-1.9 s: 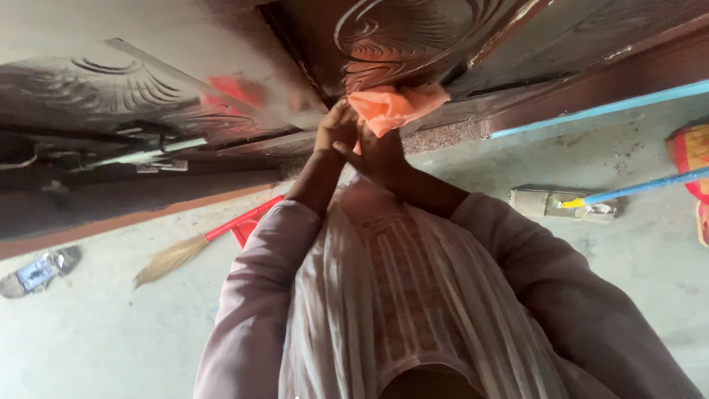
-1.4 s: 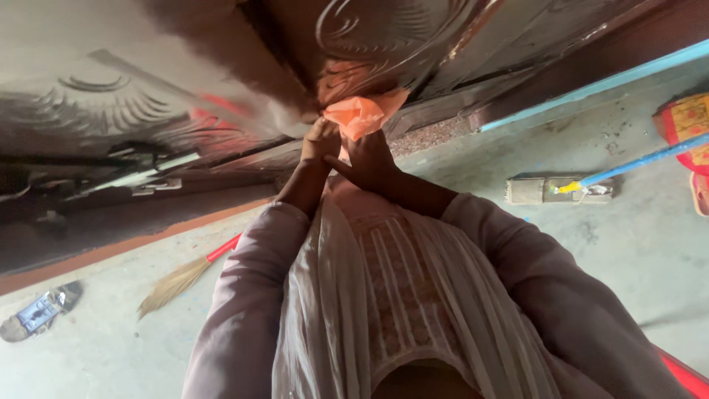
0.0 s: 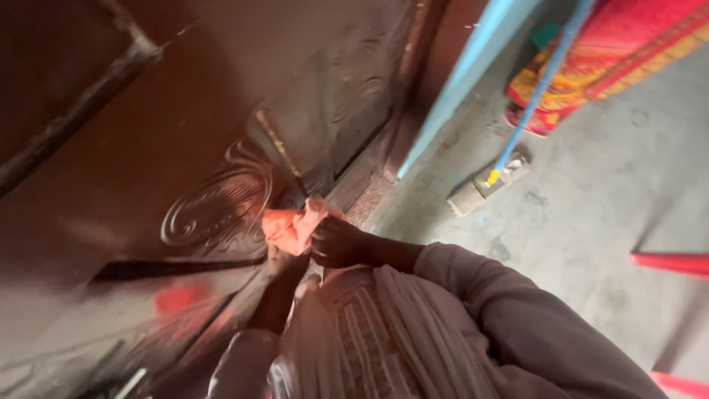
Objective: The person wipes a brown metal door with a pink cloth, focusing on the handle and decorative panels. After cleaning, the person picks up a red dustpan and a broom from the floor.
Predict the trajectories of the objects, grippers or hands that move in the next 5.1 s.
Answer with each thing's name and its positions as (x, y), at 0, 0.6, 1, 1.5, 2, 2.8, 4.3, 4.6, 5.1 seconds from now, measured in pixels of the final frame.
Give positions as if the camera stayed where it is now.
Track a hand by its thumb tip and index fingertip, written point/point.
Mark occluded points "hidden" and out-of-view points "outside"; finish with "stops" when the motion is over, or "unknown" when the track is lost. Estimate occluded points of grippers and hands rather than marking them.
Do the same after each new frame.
pink cloth: (295, 226) (310, 87) (349, 92) (364, 98) (323, 114) outside outside outside outside
left hand: (307, 234)/(303, 218) (309, 137)/(292, 115) (335, 127)/(333, 103) (336, 142)/(335, 120) (335, 136)/(308, 107) (343, 67)/(331, 41) outside outside (318, 86)/(291, 53)
right hand: (313, 256)/(307, 240) (329, 139)/(305, 88) (353, 112)/(337, 77) (363, 131)/(357, 100) (339, 172)/(323, 127) (325, 54)/(324, 10) outside outside (264, 63)/(265, 9)

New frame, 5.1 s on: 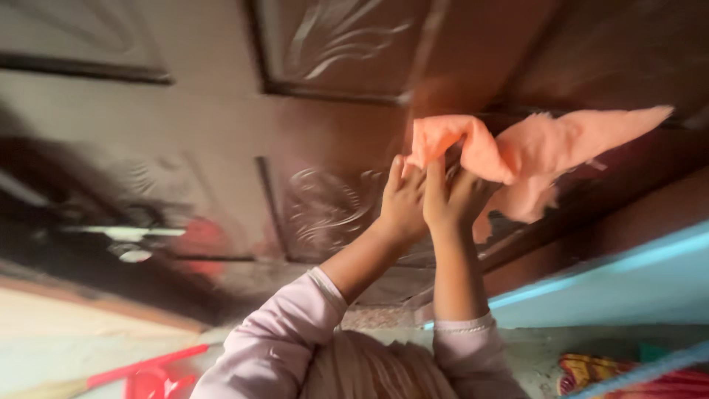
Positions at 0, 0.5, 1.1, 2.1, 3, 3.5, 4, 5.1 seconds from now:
pink cloth: (521, 153) (228, 104) (221, 127) (246, 145) (349, 146) (565, 144) (394, 106) (136, 60)
left hand: (444, 196)/(447, 166) (232, 160)/(206, 123) (272, 171)/(246, 137) (255, 180)/(237, 155) (346, 184)/(333, 150) (496, 185)/(503, 154) (341, 142)/(343, 105) (151, 112)/(104, 73)
right hand: (432, 155)/(459, 134) (144, 148)/(164, 113) (227, 161)/(236, 120) (214, 160)/(245, 122) (329, 169)/(357, 133) (492, 176)/(535, 148) (329, 140)/(394, 109) (63, 145)/(87, 63)

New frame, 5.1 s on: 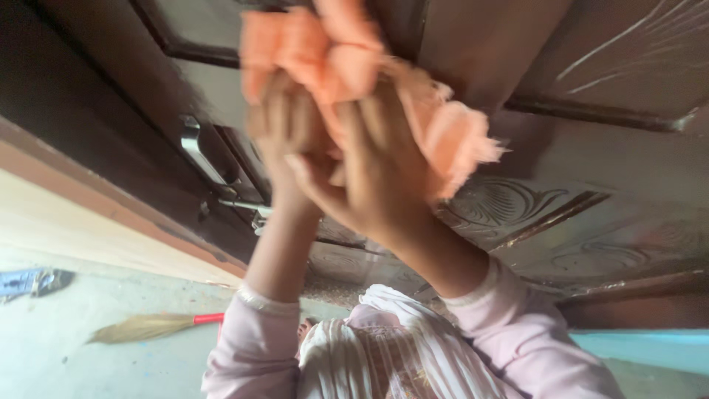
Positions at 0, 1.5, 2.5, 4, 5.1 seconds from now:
pink cloth: (354, 72) (235, 107) (532, 176) (351, 188) (407, 76)
left hand: (342, 118)/(309, 79) (261, 131)/(220, 100) (499, 210)/(501, 174) (358, 228)/(316, 196) (356, 37)/outside
right hand: (295, 156)/(332, 80) (236, 158)/(237, 114) (541, 177)/(549, 144) (329, 221)/(340, 183) (387, 38)/(412, 5)

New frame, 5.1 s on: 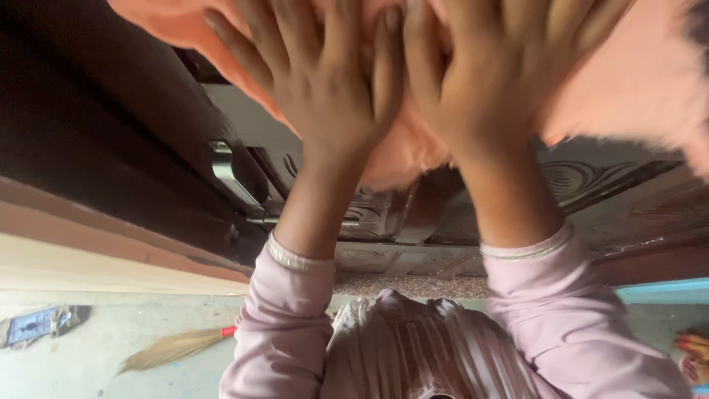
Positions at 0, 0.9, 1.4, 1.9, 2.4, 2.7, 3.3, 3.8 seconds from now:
pink cloth: (443, 67) (566, 137) (616, 152) (446, 126) (311, 135) (416, 146) (646, 146) (523, 137)
left hand: (383, 30)/outside (539, 165)/(541, 127) (572, 161)/(580, 120) (431, 144)/(391, 97) (323, 152)/(264, 121) (419, 160)/(378, 124) (630, 155)/(638, 105) (480, 150)/(477, 112)
right hand: (420, 28)/outside (557, 149)/(614, 119) (621, 170)/outside (453, 146)/(512, 91) (321, 158)/(329, 109) (419, 162)/(448, 118) (633, 150)/outside (511, 169)/(609, 111)

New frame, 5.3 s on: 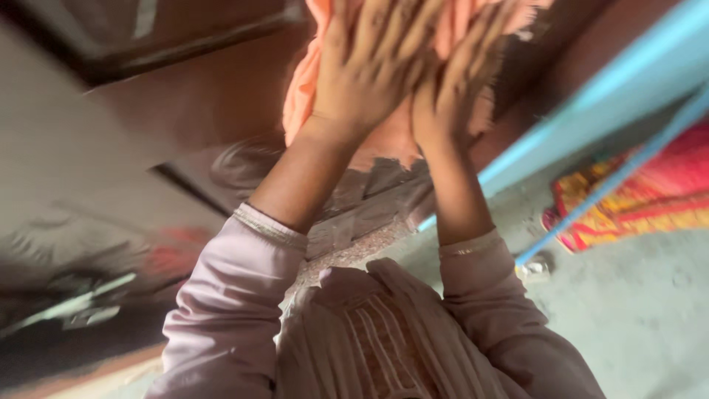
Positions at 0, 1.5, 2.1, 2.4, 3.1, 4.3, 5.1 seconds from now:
pink cloth: (410, 78) (110, 198) (333, 85) (231, 128) (166, 65) (270, 163) (299, 249)
brown metal door: (233, 116) (233, 116) (233, 116) (233, 116) (252, 56) (398, 146) (398, 146)
left hand: (418, 57)/outside (144, 174)/(66, 146) (318, 114)/(301, 65) (227, 155)/(155, 139) (152, 73)/(86, 51) (300, 201)/(291, 160) (325, 246)/(306, 227)
right hand: (429, 54)/(486, 16) (110, 219)/(113, 151) (341, 105)/(403, 44) (249, 147)/(258, 83) (187, 84)/(161, 32) (305, 183)/(291, 151) (317, 228)/(300, 229)

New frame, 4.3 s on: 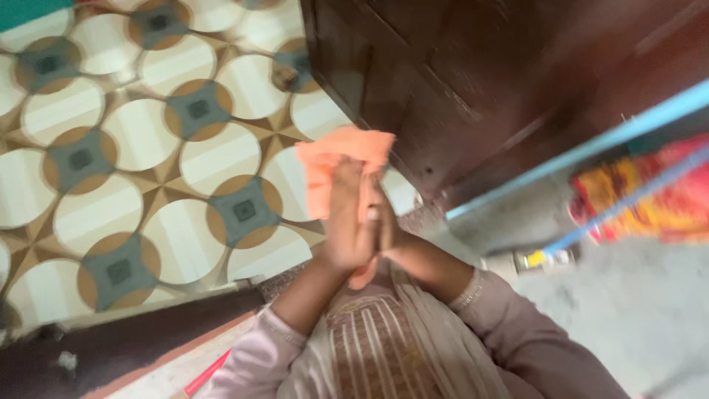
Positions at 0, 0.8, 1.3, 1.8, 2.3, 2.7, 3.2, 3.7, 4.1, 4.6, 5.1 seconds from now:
pink cloth: (341, 166) (351, 247) (329, 336) outside (285, 384) (281, 337) (272, 368) (280, 396) (345, 343) (313, 268) (203, 227)
red dustpan: (235, 379) (235, 379) (235, 379) (235, 379) (235, 379) (235, 379) outside outside (306, 338) (321, 171) (291, 98)
straw broom with red handle: (199, 382) (199, 382) (199, 382) (199, 382) (199, 382) (181, 389) outside outside outside (261, 199) (224, 117)
left hand: (376, 208)/(365, 165) (380, 246)/(359, 226) (319, 328)/(294, 316) outside (275, 386)/(274, 387) (276, 341)/(270, 340) (266, 374)/(264, 373) outside/(269, 394) (329, 346)/(338, 336) (291, 269)/(297, 256) (197, 224)/(186, 218)
right hand: (373, 187)/(357, 152) (369, 227)/(351, 226) (316, 297)/(307, 311) outside (258, 347)/(252, 339) (262, 328)/(243, 342) (250, 367)/(259, 368) outside (313, 348)/(319, 362) (356, 198)/(339, 216) (332, 115)/(309, 137)

